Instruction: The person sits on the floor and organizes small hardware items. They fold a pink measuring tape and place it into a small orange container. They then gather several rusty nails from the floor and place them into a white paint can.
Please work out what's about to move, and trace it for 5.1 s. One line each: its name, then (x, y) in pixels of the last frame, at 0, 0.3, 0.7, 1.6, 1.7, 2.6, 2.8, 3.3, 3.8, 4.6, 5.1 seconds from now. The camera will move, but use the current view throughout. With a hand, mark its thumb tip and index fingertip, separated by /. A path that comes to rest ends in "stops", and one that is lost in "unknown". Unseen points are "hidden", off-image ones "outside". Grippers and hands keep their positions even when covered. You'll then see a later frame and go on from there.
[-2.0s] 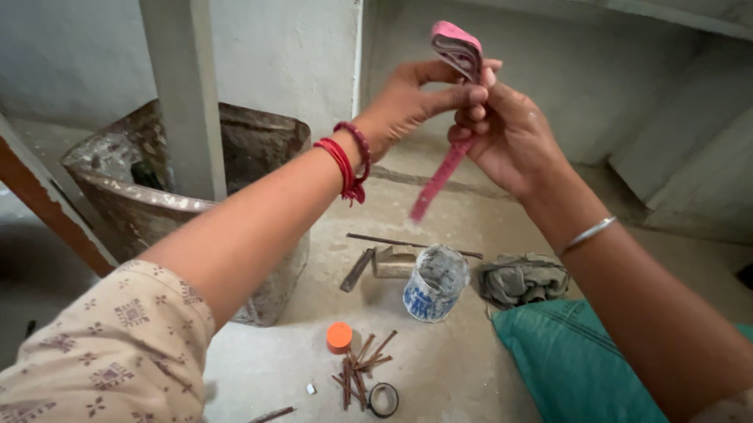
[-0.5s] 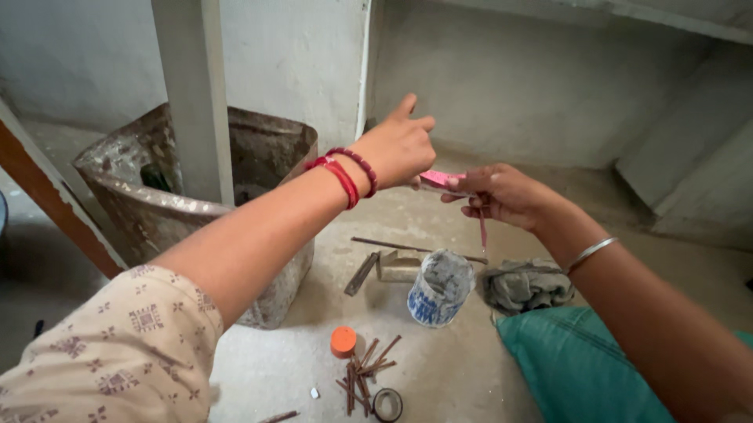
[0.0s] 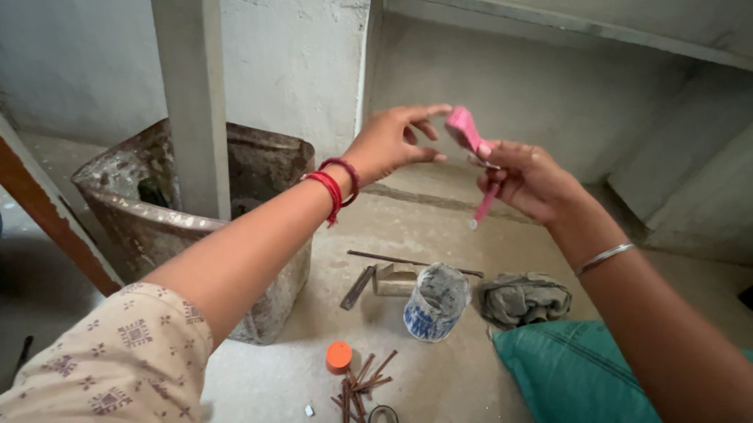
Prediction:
pink measuring tape: (466, 132) (471, 96) (469, 162) (450, 217) (461, 227) hidden hidden hidden hidden (443, 279) (379, 270)
left hand: (448, 163)/(452, 120) (471, 133)/(479, 127) (445, 170)/(444, 163) (443, 236)/(426, 222) (459, 240)/(446, 242) (413, 272)/(417, 270) (414, 271)/(418, 270) (425, 275)/(426, 265) (419, 283)/(428, 272) (433, 286)/(446, 270) (377, 275)/(371, 269)
right hand: (488, 150)/(477, 149) (475, 131)/(469, 136) (465, 181)/(456, 182) (468, 210)/(463, 206) (470, 221)/(463, 216) (441, 295)/(445, 289) (441, 304)/(441, 296) (428, 293)/(430, 298) (435, 300)/(440, 298) (450, 265)/(448, 266) (380, 276)/(382, 261)

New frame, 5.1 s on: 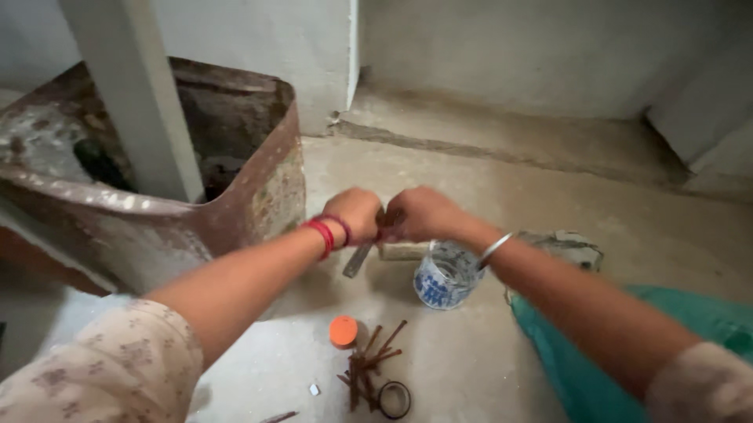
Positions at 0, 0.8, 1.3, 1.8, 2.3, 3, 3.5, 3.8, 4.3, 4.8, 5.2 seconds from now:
pink measuring tape: (384, 233) (331, 257) (369, 166) hidden hidden hidden hidden hidden hidden (341, 250) (369, 237)
small orange container: (344, 334) (339, 291) (393, 200) (376, 170) (381, 212) (387, 259) (389, 248) (396, 242) (387, 263) (386, 274) (418, 199)
orange container lid: (344, 328) (338, 285) (387, 196) (373, 166) (376, 210) (380, 259) (386, 245) (391, 242) (359, 262) (356, 236) (377, 223)
left hand: (382, 238)/(374, 231) (338, 232)/(353, 223) (404, 196)/(386, 191) (364, 149)/(367, 181) (400, 191)/(389, 211) (391, 229)/(381, 266) (396, 209)/(384, 223) (394, 197)/(386, 224) (372, 256)/(364, 268) (364, 214)/(362, 235) (392, 206)/(399, 196)
right hand: (386, 241)/(387, 223) (327, 307)/(333, 299) (410, 173)/(367, 183) (411, 163)/(392, 170) (423, 194)/(399, 215) (402, 237)/(395, 242) (398, 216)/(383, 239) (416, 211)/(393, 229) (403, 241)/(392, 265) (371, 273)/(388, 261) (438, 189)/(417, 186)

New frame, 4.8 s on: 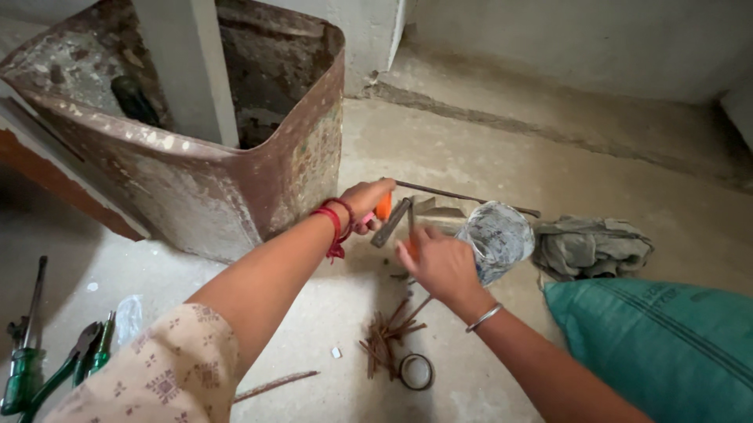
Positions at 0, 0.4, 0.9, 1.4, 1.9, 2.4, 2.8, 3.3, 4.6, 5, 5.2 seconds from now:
pink measuring tape: (367, 220) (399, 208) (448, 150) (447, 148) (511, 44) (542, 55) (506, 124) (527, 107) (540, 111) (427, 135) (396, 167)
small orange container: (414, 248) (455, 171) (474, 180) (475, 175) (529, 88) (561, 110) (524, 168) (533, 152) (541, 156) (449, 171) (419, 198)
orange container lid: (384, 206) (410, 194) (445, 183) (454, 179) (487, 153) (534, 113) (497, 167) hidden hidden (423, 163) (395, 192)
grey cloth rag: (592, 248) (592, 248) (592, 248) (567, 180) (565, 139) (700, 155) (651, 212) (559, 228) (546, 224) (680, 223) (628, 246)
left hand: (394, 184)/(389, 206) (428, 176)/(434, 166) (475, 204)/(474, 163) (474, 192)/(473, 155) (518, 94)/(545, 73) (543, 126)/(562, 82) (513, 192)/(527, 149) (533, 165)/(543, 136) (521, 165)/(528, 143) (449, 194)/(444, 165) (425, 220)/(420, 184)
right hand: (398, 245)/(417, 234) (478, 162)/(454, 157) (543, 182)/(557, 161) (574, 169)/(577, 136) (543, 139)/(547, 87) outside outside (545, 210)/(543, 164) (598, 136)/(585, 156) outside (640, 157)/(659, 167)

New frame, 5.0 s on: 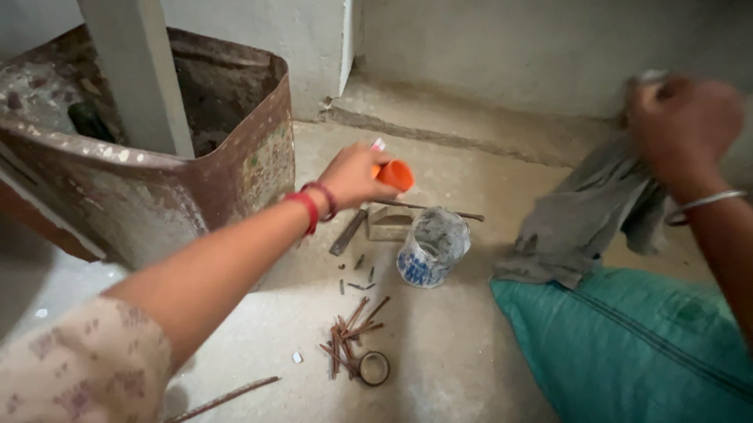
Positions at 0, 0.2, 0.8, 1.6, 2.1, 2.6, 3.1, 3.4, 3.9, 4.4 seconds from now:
pink measuring tape: (376, 147) (351, 176) (316, 239) (317, 253) (307, 254) (305, 254) (309, 251) stops
small orange container: (397, 176) (372, 202) (337, 257) (337, 268) (329, 270) (331, 274) (336, 266) (341, 264) stops
orange container lid: (375, 172) (351, 199) (320, 260) (322, 272) (312, 272) (311, 272) (316, 271) stops
grey cloth rag: (588, 211) (556, 236) (519, 236) stops
left hand: (399, 198)/(394, 173) (379, 222)/(374, 190) (342, 274)/(339, 245) (341, 285)/(332, 254) (325, 287)/(329, 259) (328, 280)/(323, 260) (332, 283)/(332, 256) (337, 278)/(336, 252) (325, 277)/(331, 251) (338, 283)/(335, 253)
right hand: (641, 94)/(648, 118) (559, 160)/(577, 169) (379, 248)/(373, 245) (346, 264)/(342, 259) (351, 269)/(343, 258) (329, 270)/(324, 266) (350, 283)/(360, 277) (358, 280)/(366, 276) (357, 253)/(350, 247) (367, 286)/(373, 282)

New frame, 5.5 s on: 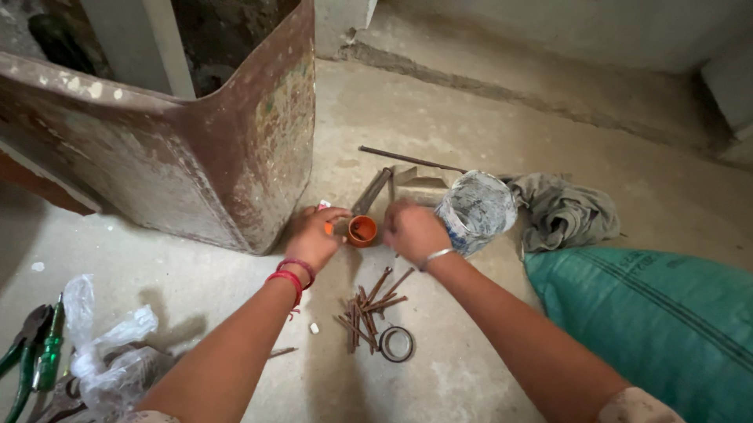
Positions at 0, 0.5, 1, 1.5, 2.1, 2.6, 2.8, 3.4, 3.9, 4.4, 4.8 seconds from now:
pink measuring tape: (324, 206) (325, 203) (324, 201) (318, 211) (329, 203) (332, 210) (320, 204) (329, 192) (333, 187) (336, 182) (336, 202)
orange container lid: (328, 228) (330, 226) (330, 222) (325, 228) (342, 226) (335, 227) (327, 223) (341, 214) (334, 216) (327, 219) (332, 223)
white and blue paint can: (475, 211) (475, 211) (475, 211) (475, 211) (475, 211) (475, 211) (475, 211) (447, 238) (479, 204) (483, 214) (481, 216)
left hand: (342, 239)/(348, 214) (341, 236)/(349, 213) (344, 234)/(351, 211) (349, 229)/(337, 231) (354, 230)/(343, 228) (351, 224)/(354, 233) (349, 213)/(342, 219) (357, 208)/(350, 210) (354, 227)/(333, 228) (331, 180)/(342, 185) (327, 185)/(347, 194)
right hand: (387, 233)/(391, 226) (398, 232)/(396, 229) (401, 243)/(398, 245) (381, 218)/(380, 214) (389, 254)/(384, 251) (395, 239)/(390, 233) (389, 222)/(389, 209) (440, 282)/(443, 277) (473, 242)/(480, 228) (468, 242)/(473, 223) (458, 230)/(474, 215)

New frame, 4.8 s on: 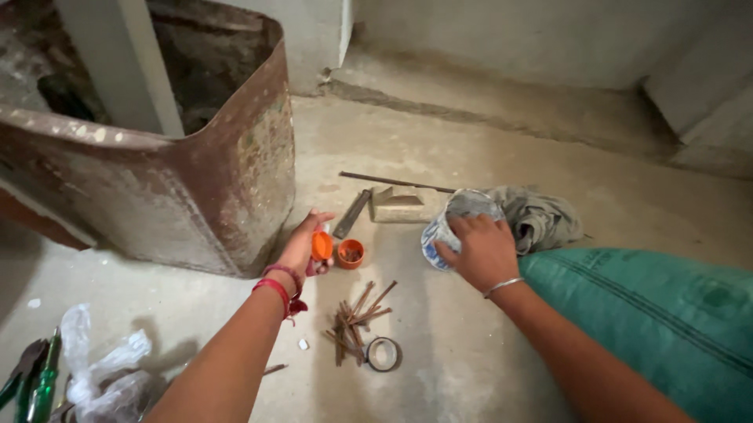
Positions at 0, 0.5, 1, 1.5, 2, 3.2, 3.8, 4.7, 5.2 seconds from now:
pink measuring tape: (324, 226) (325, 234) (327, 241) (328, 249) (335, 258) (325, 251) (326, 250) (328, 247) (330, 245)
orange container lid: (321, 246) (345, 240) (351, 249) (352, 252) (352, 256) (353, 246) stops
left hand: (314, 210)/(334, 217) (326, 209)/(350, 224) (342, 243)/(343, 240) (340, 259)/(346, 244) (350, 269)/(344, 256) (343, 259)/(332, 235) (308, 287)/(317, 260) (326, 261)/(330, 235) (331, 259)/(333, 232)
right hand: (438, 243)/(452, 228) (334, 254)/(335, 218) (346, 256)/(353, 241) (351, 265)/(342, 238) (351, 275)/(348, 242) (349, 261)/(356, 226) (394, 380)/(371, 346) (468, 239)/(464, 233) (467, 231)/(458, 218)

